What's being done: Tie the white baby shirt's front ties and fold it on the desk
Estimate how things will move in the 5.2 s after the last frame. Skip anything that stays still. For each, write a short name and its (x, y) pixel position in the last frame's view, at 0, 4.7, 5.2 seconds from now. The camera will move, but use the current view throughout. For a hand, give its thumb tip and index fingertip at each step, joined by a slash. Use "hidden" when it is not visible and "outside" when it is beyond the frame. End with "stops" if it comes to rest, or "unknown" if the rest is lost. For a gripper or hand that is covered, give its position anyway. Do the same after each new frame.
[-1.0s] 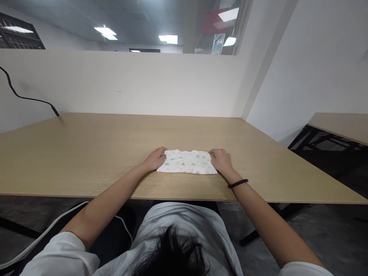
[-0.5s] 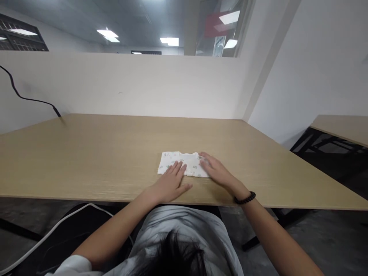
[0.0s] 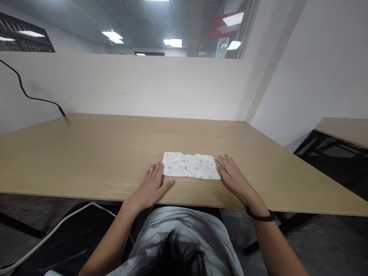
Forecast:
right hand: (219, 166)/(216, 157) (194, 174)/(188, 166) (195, 173)/(191, 160)

